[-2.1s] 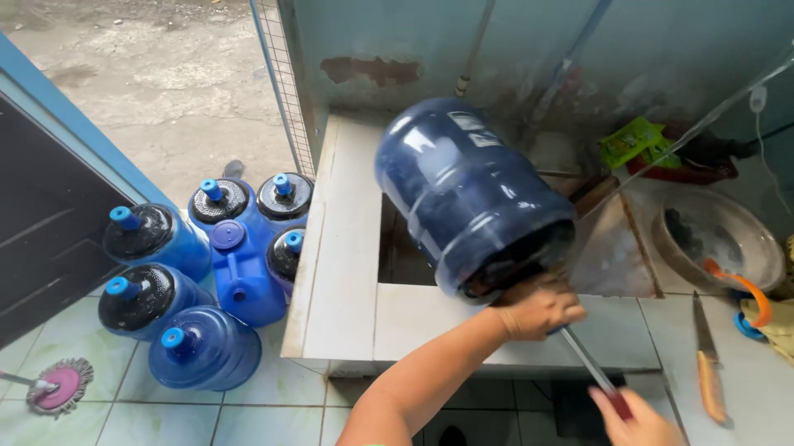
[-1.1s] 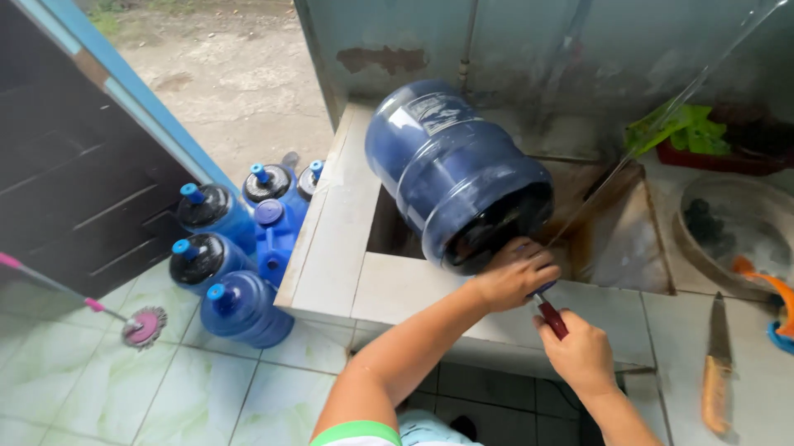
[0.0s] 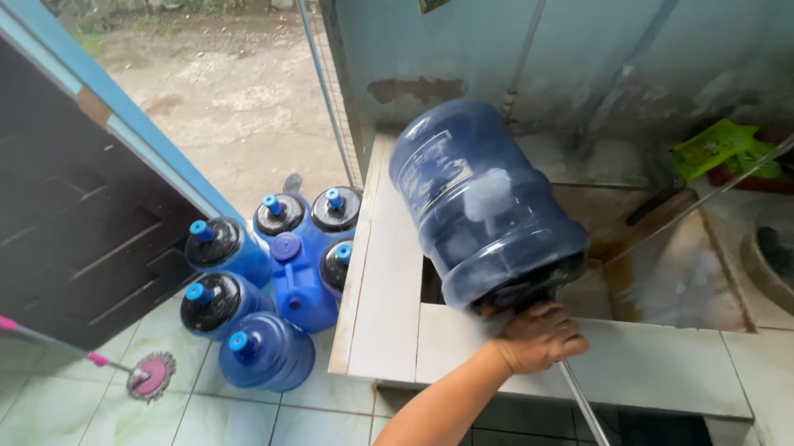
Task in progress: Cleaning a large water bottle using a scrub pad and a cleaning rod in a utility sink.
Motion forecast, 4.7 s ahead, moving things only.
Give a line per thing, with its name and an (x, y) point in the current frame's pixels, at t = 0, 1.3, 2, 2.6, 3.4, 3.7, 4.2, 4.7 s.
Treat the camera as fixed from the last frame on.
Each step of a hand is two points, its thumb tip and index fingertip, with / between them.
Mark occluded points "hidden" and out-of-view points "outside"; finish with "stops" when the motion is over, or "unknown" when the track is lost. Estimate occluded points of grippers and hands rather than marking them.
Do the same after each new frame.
large blue water bottle: (484, 211) (471, 216) (482, 213) (471, 211) (466, 213) (462, 217) (477, 216) (479, 204)
metal cleaning rod with red handle and scrub pad: (571, 379) (558, 375) (556, 362) (562, 365) (562, 365) (588, 361) (591, 362) (568, 361)
left hand: (562, 342)/(572, 343) (548, 347)/(564, 347) (560, 349)/(581, 344) (535, 350)/(556, 342) (540, 345)/(560, 340) (543, 350)/(567, 338) (551, 347)/(577, 339) (549, 337)/(579, 326)
right hand: (578, 414)/(588, 416) (582, 430)/(594, 432) (551, 378)/(561, 375) (568, 403)/(579, 405) (581, 413)/(588, 417) (631, 414)/(642, 415) (622, 437)/(630, 442) (585, 438)/outside

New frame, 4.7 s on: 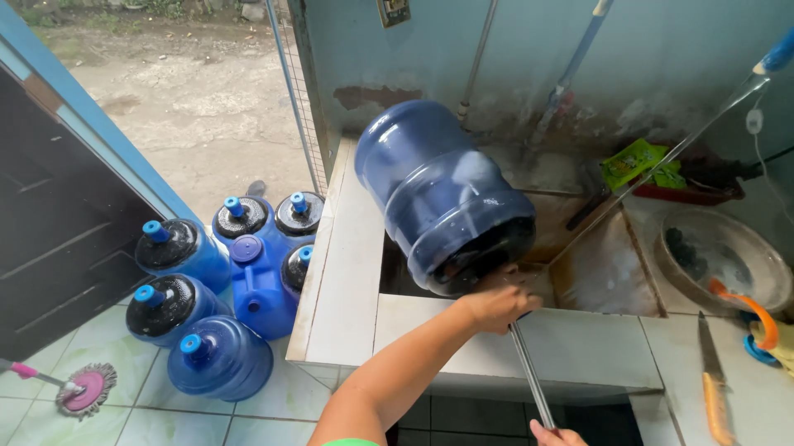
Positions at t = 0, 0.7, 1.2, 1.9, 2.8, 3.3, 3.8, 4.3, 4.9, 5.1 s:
large blue water bottle: (444, 198) (457, 209) (454, 207) (454, 208) (456, 207) (455, 207) (455, 209) (453, 208) (444, 207) (450, 205)
metal cleaning rod with red handle and scrub pad: (522, 351) (534, 365) (537, 354) (539, 364) (537, 368) (533, 369) (534, 365) (531, 359) (526, 351) (526, 359)
left hand: (505, 319)/(530, 308) (524, 333)/(538, 331) (518, 325)/(544, 320) (511, 331)/(531, 324) (522, 327)/(536, 321) (512, 331)/(536, 321) (515, 335)/(536, 326) (511, 336)/(535, 328) (508, 328)/(530, 320) (512, 329)/(527, 326)
right hand: (537, 420)/(549, 436) (547, 411)/(555, 426) (540, 398)/(550, 410) (591, 419)/(601, 430) (553, 435)/outside (551, 436)/(559, 445) (544, 408)/(559, 433) unknown

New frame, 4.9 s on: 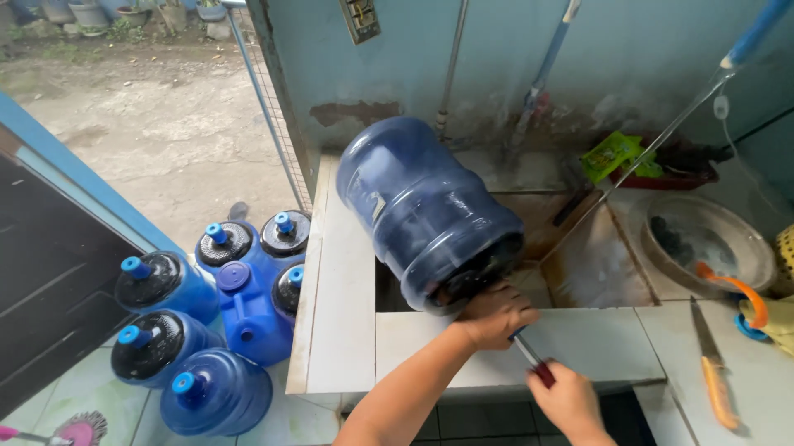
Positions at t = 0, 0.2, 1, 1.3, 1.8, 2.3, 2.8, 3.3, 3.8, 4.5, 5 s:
large blue water bottle: (429, 216) (435, 213) (431, 221) (425, 211) (421, 212) (436, 217) (435, 212) (427, 212) (411, 214) (421, 208) (431, 214)
metal cleaning rod with red handle and scrub pad: (526, 351) (527, 359) (518, 355) (512, 349) (517, 349) (517, 356) (519, 352) (520, 351) (502, 349) (527, 356) (557, 352)
left hand: (506, 332)/(526, 321) (510, 333)/(524, 329) (507, 332)/(533, 316) (484, 337)/(500, 324) (492, 330)/(515, 320) (495, 342)/(520, 328) (509, 331)/(530, 319) (494, 339)/(507, 326) (488, 324)/(503, 314) (493, 322)/(514, 304) (502, 328)/(518, 320)
right hand: (533, 373)/(547, 375) (527, 387)/(543, 390) (517, 381)/(531, 379) (513, 380)/(523, 377) (525, 390)/(538, 390) (515, 390)/(525, 392) (516, 382)/(528, 385) (528, 387)/(539, 393) (505, 381)/(513, 385) (597, 417)/(606, 429) (630, 411)/(645, 417)

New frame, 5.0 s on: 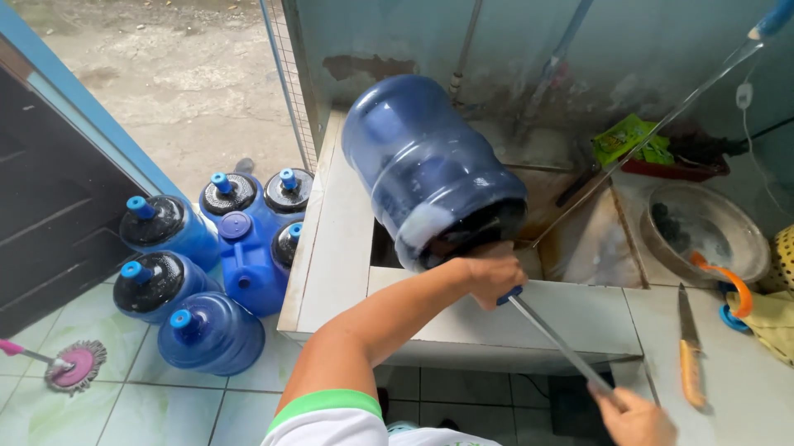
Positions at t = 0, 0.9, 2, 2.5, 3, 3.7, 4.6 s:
large blue water bottle: (433, 175) (445, 174) (448, 180) (445, 178) (447, 175) (447, 178) (446, 185)
metal cleaning rod with red handle and scrub pad: (540, 325) (556, 314) (548, 325) (527, 332) (531, 329) (556, 327) (565, 327)
left hand: (489, 291)/(506, 285) (510, 290)/(536, 282) (515, 296)/(538, 290) (514, 293)/(530, 286) (504, 296)/(522, 293) (508, 298)/(536, 289) (510, 299)/(539, 291)
right hand: (601, 384)/(615, 391) (597, 387)/(611, 400) (572, 368)/(594, 396) (536, 371)/(549, 400) (542, 367)/(559, 395) (593, 384)/(608, 413) (637, 393)/(639, 386)

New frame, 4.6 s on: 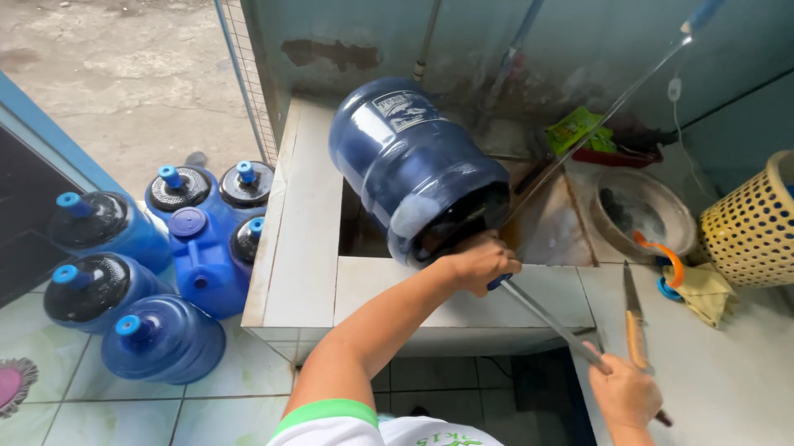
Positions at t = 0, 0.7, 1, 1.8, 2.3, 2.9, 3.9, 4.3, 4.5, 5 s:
metal cleaning rod with red handle and scrub pad: (533, 308) (517, 317) (532, 316) (533, 307) (521, 319) (533, 311) (514, 308) (508, 310) (498, 313) (513, 319)
right hand: (599, 364)/(600, 358) (545, 386)/(553, 404) (578, 365)/(591, 381) (587, 355)/(597, 371) (561, 375)/(576, 391) (573, 367)/(584, 372) (524, 340)/(537, 370) (512, 341)/(521, 364) (514, 339)/(527, 361) (528, 368)/(538, 388)

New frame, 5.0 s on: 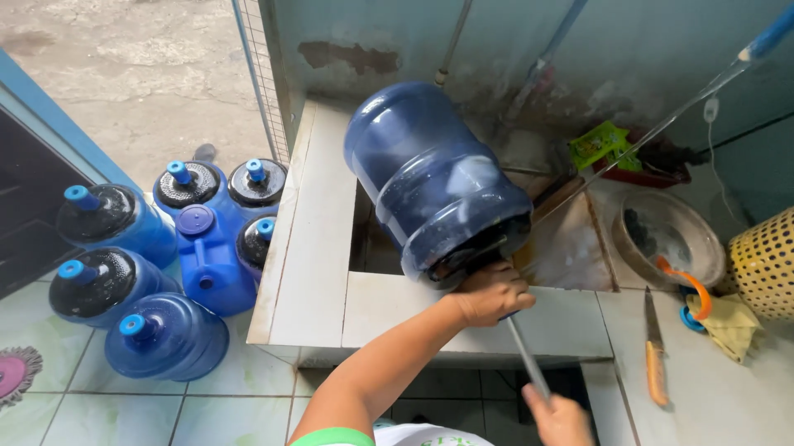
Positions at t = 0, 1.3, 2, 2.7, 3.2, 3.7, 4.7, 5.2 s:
metal cleaning rod with red handle and scrub pad: (520, 341) (519, 340) (526, 326) (506, 334) (555, 345) (533, 349) stops
left hand: (504, 308)/(518, 306) (497, 305)/(516, 298) (496, 304)/(515, 299) (485, 305)/(500, 302) (515, 314)/(540, 307) (515, 308)/(537, 301) (505, 319)/(547, 299) (511, 311)/(531, 304)
right hand: (534, 394)/(544, 414) (539, 394)/(551, 417) (544, 352)/(551, 365) (523, 375)/(531, 389) (590, 402)/(606, 420) (554, 415)/(565, 445) (565, 410)/(576, 430) (569, 403)/(583, 429)

